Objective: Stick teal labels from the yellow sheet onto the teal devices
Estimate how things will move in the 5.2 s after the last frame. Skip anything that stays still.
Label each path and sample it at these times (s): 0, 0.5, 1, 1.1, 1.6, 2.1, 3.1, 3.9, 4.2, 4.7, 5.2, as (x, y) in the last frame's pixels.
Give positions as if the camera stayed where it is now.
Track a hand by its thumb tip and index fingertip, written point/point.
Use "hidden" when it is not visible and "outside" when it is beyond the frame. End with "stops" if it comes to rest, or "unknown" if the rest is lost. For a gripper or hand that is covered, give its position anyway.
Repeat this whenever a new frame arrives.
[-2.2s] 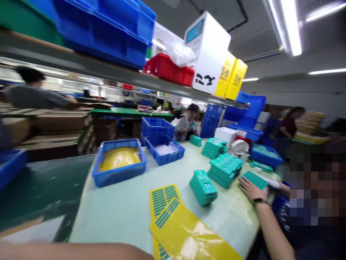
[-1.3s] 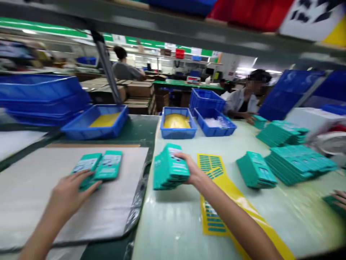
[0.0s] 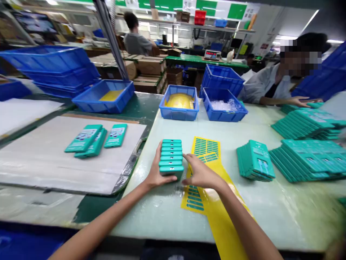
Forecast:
nearly empty yellow label sheet: (224, 206) (216, 197) (219, 194) (215, 193) (214, 192) (212, 197) stops
teal label strip: hidden hidden hidden hidden (209, 157) (182, 163) (170, 167) (177, 152) (168, 165) (164, 168) (165, 168)
right hand: (181, 177)/(179, 154) (214, 157)/(215, 158) (213, 159)/(217, 156) (213, 159)/(217, 157) (209, 159)/(216, 160) (182, 157)/(194, 159) (174, 163)/(181, 166) (181, 152)/(179, 148) (171, 155)/(177, 155) (169, 157)/(173, 159) (170, 156)/(173, 159)

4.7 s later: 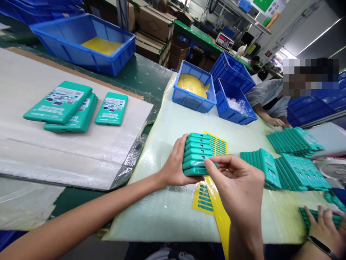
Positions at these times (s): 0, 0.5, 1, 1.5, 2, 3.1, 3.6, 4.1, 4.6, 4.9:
teal label strip: hidden hidden hidden hidden (215, 157) (223, 151) (203, 156) (200, 162) stops
left hand: (205, 183)/(191, 134) (205, 183)/(191, 133) (203, 182)/(191, 134) (200, 177)/(189, 132) (199, 179)/(188, 133) (201, 181)/(191, 133) stops
right hand: (206, 159)/(207, 161) (207, 158)/(207, 161) (209, 155)/(216, 139) (235, 148)/(229, 149) (221, 158)/(219, 153) (227, 150)/(226, 149) (208, 155)/(212, 154) (207, 157)/(205, 154) (205, 156)/(201, 148) (206, 150)/(211, 148)

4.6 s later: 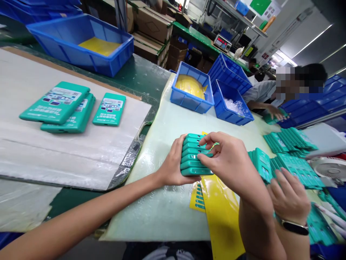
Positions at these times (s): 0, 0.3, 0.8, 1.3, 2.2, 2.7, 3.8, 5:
teal label strip: hidden hidden hidden hidden (205, 157) (225, 155) (198, 151) (194, 146)
right hand: (202, 156)/(198, 148) (203, 150)/(207, 148) (200, 148)/(201, 138) (224, 146)/(222, 141) (206, 159)/(206, 160) (229, 153)/(229, 154) (203, 148)/(203, 155) (201, 139)/(201, 133)

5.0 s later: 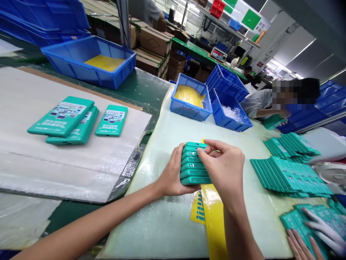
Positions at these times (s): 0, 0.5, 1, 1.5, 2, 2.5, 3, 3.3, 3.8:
teal label strip: hidden hidden hidden hidden hidden (208, 164) (214, 145) (196, 146) (192, 147)
right hand: (201, 148)/(200, 141) (199, 149)/(197, 142) (202, 150)/(204, 144) (197, 145)/(192, 143) (214, 157)/(213, 157) (211, 167)/(210, 166) (216, 146)/(217, 140) (200, 148)/(204, 142) (198, 149)/(201, 140)

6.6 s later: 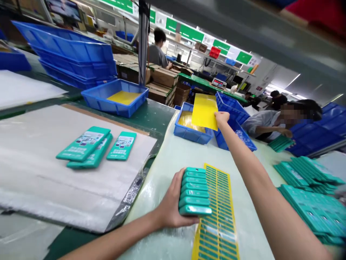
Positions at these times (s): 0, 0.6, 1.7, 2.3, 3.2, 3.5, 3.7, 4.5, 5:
clear film strips: hidden hidden (202, 190) (189, 199) (212, 177) (202, 189) (213, 178) (208, 191) (201, 176)

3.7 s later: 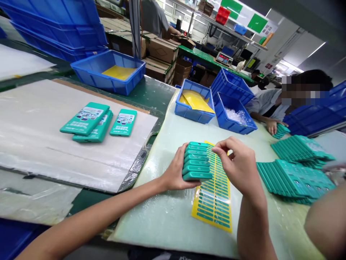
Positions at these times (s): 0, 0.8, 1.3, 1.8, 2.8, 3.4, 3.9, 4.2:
clear film strips: (212, 149) (206, 161) (201, 148) (217, 147) (205, 145) (216, 147) (219, 112) (203, 99)
right hand: (215, 147)/(215, 154) (210, 157)/(209, 162) (199, 147)/(198, 151) (214, 146)/(214, 151) (208, 144)/(208, 148) (216, 143)/(216, 147) (221, 111)/(217, 113) (203, 100)/(201, 98)

